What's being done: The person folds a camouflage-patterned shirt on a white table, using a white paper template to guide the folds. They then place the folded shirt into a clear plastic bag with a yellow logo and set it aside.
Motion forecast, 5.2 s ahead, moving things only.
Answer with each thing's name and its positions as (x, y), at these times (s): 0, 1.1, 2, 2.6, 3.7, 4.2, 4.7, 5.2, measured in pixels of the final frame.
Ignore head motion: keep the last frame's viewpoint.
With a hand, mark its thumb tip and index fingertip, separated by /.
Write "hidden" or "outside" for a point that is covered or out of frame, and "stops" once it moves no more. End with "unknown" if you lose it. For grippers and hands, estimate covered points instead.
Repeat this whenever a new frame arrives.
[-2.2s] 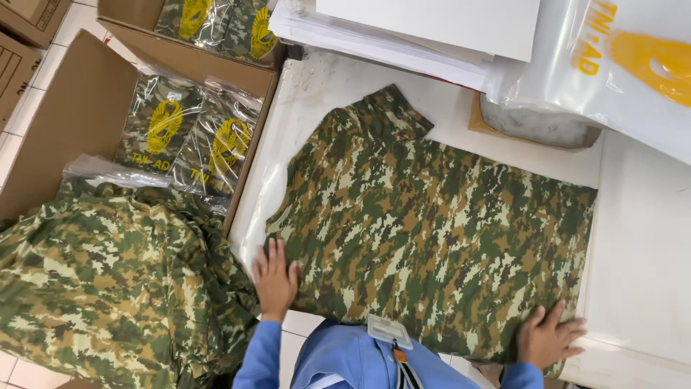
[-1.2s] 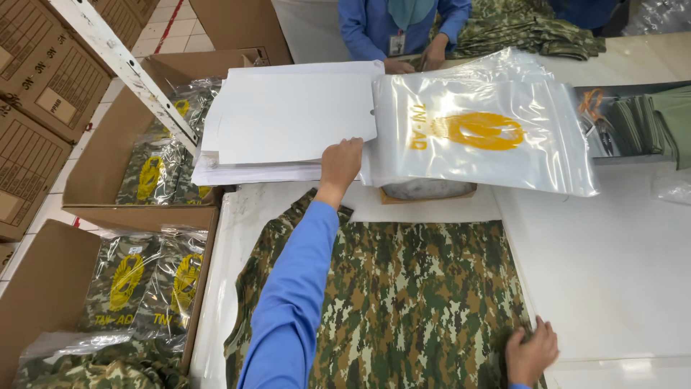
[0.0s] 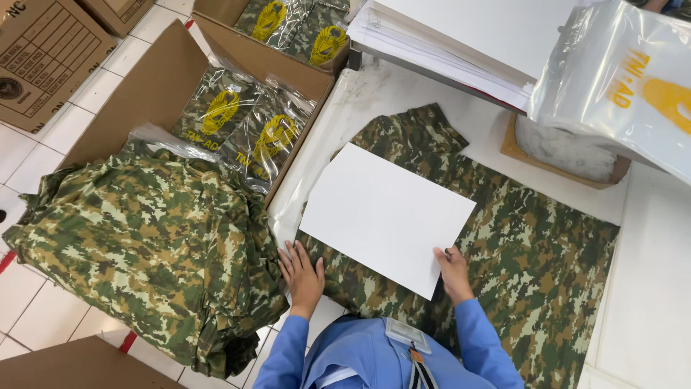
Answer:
camouflage shirt: (486, 265) (486, 265) (500, 238) (465, 259) (465, 279) (467, 279) (468, 259) (481, 277)
white paper sheet: (387, 219) (376, 218) (361, 241) (361, 241) (361, 241) (361, 241) (361, 241) (340, 205)
left hand: (321, 266)/(300, 248) (347, 240)/(329, 248) (354, 152)/(357, 150) (345, 193)/(341, 195) (312, 277)/(302, 269) (331, 277)/(319, 288) (365, 216)/(374, 207) (355, 243)/(345, 225)
right hand: (436, 252)/(440, 250) (444, 246)/(453, 255) (616, 288)/(626, 291) (424, 191)/(439, 176) (569, 385)/outside outside (593, 337)/(613, 340) (590, 318)/(608, 321)

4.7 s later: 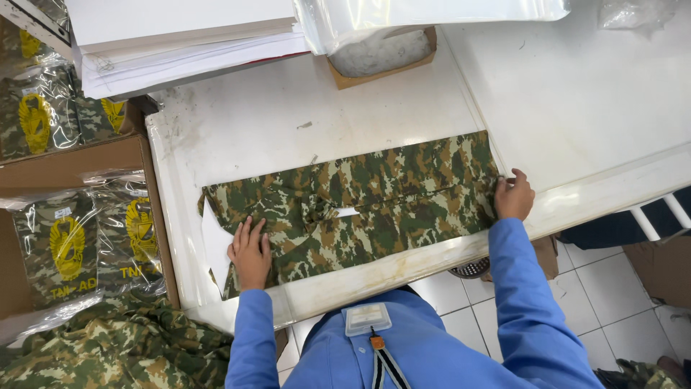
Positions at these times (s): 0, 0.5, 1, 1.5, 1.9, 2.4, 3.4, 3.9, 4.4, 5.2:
camouflage shirt: (367, 211) (391, 217) (389, 216) (383, 208) (385, 206) (378, 212) (363, 210) (360, 211) (361, 210) (333, 226)
white paper sheet: (218, 246) (245, 238) (243, 236) (240, 221) (240, 227) (234, 229) (228, 231) (227, 245) (231, 243) (185, 252)
small clear plastic clip: hidden hidden hidden hidden hidden hidden (290, 142) (263, 248) (258, 248) (215, 251)
left hand: (264, 241)/(266, 226) (279, 267)/(258, 259) (261, 264)/(259, 271) (269, 234)/(262, 237) (271, 248)/(264, 245) (267, 253)/(254, 254) (266, 250)/(259, 250) (268, 256)/(259, 257) (270, 256)/(259, 258) (219, 270)/(209, 268)
right hand: (502, 183)/(515, 175) (490, 172)/(502, 165) (288, 221)/(293, 204) (284, 240)/(281, 233) (271, 238)/(274, 233) (321, 96)/(315, 89) (291, 146)/(287, 149) (270, 245)/(266, 247) (262, 247)/(261, 250) (339, 231)/(325, 213)

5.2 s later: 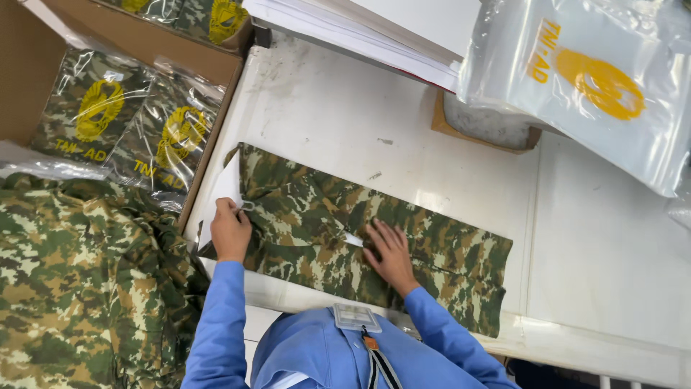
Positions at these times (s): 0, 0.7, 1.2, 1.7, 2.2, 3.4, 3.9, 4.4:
camouflage shirt: (362, 243) (364, 247) (327, 231) (286, 209) (317, 230) (312, 222) (315, 225) (321, 211)
left hand: (240, 221)/(234, 215) (355, 253)/(362, 249) (297, 261)/(303, 245) (255, 244)/(234, 241) (274, 184)/(270, 179) (275, 170)/(255, 170) (276, 167)/(256, 166) (285, 131)/(270, 124)
right hand: (368, 253)/(367, 230) (520, 302)/(526, 290) (366, 221)/(381, 208) (349, 191)/(353, 178) (364, 207)/(372, 202) (345, 239)/(349, 237) (425, 321)/(427, 323) (370, 150)/(374, 152)

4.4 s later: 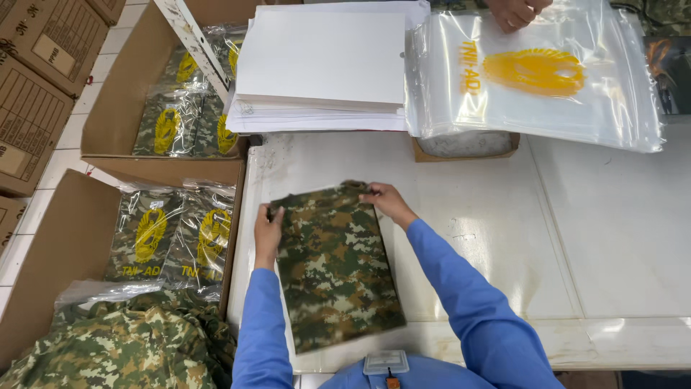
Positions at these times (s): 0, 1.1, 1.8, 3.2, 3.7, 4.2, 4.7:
camouflage shirt: (337, 268) (364, 254) stops
clear plastic bag with yellow logo: hidden (535, 79) (534, 76) (352, 256) (345, 256) (341, 254) (340, 240)
left hand: (283, 211)/(271, 208) (342, 332)/(341, 315) (343, 326)/(341, 313) (354, 268)/(335, 243) (406, 301)/(404, 286) (372, 271)/(376, 269) (360, 299)/(367, 288)
right hand: (359, 202)/(364, 203) (469, 158)/(466, 146) (490, 129)/(500, 124) (432, 273)/(441, 277) (417, 298)/(420, 294) (397, 300)/(397, 307) (428, 265)/(422, 258)

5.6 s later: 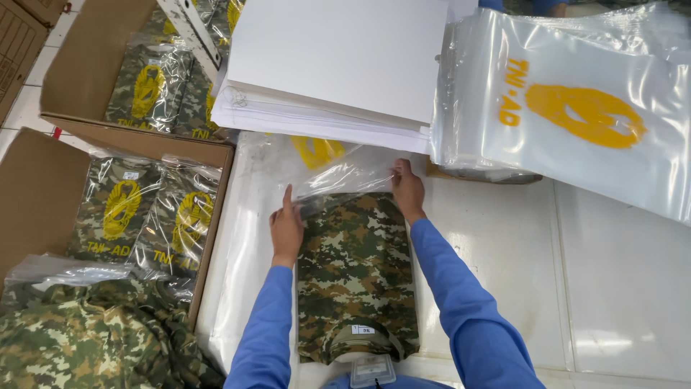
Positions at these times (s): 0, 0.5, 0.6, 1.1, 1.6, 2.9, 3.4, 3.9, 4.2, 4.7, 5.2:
camouflage shirt: (356, 276) (356, 276) (356, 276) (358, 295) (357, 299) (356, 296) (348, 287) (368, 289) (375, 293) (293, 268) (169, 219)
clear plastic bag with yellow logo: (329, 157) (349, 157) (350, 157) (363, 163) (355, 163) (355, 197) (349, 276) (372, 267) (379, 269) (298, 240) (176, 206)
left hand: (298, 215)/(289, 194) (309, 205)/(301, 183) (308, 208)/(302, 185) (303, 218)/(297, 204) (293, 228)/(290, 212) (298, 290)/(289, 290) (290, 382)/outside (361, 366)/(355, 337) (379, 372)/(368, 342) outside outside
right hand: (394, 177)/(398, 168) (404, 196)/(408, 196) (406, 201)/(409, 203) (400, 261)/(401, 247) (304, 268)/(309, 271) (416, 305)/(418, 302) (419, 381)/(428, 388) (501, 309)/(505, 295) (435, 342)/(432, 329) (339, 294)/(339, 283) (185, 243)/(193, 232)

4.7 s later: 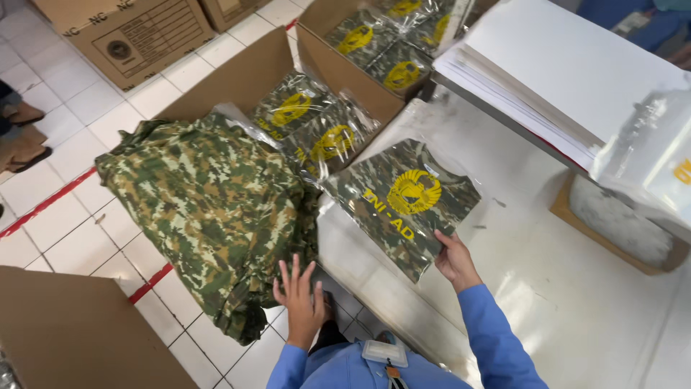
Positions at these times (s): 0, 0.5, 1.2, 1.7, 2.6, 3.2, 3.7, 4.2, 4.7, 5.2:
camouflage shirt: (405, 205) (334, 128) (330, 143) stops
clear plastic bag with yellow logo: (412, 194) (338, 126) (333, 142) stops
camouflage shirt: (216, 211) (216, 211) (211, 213) (153, 269) (284, 381) outside (513, 314) (483, 291) (472, 297) (491, 300)
left hand: (319, 290)/(316, 269) (272, 260)/(258, 240) (237, 219)/(243, 209) outside outside (608, 227)/outside (414, 180)/(407, 166) (359, 248)/(352, 246) (388, 216)/(377, 199) (402, 193)/(393, 190)
right hand: (438, 237)/(440, 231) (344, 145)/(351, 142) (251, 183)/(258, 191) (255, 271)/(244, 266) outside outside (474, 380)/(479, 351) outside outside outside

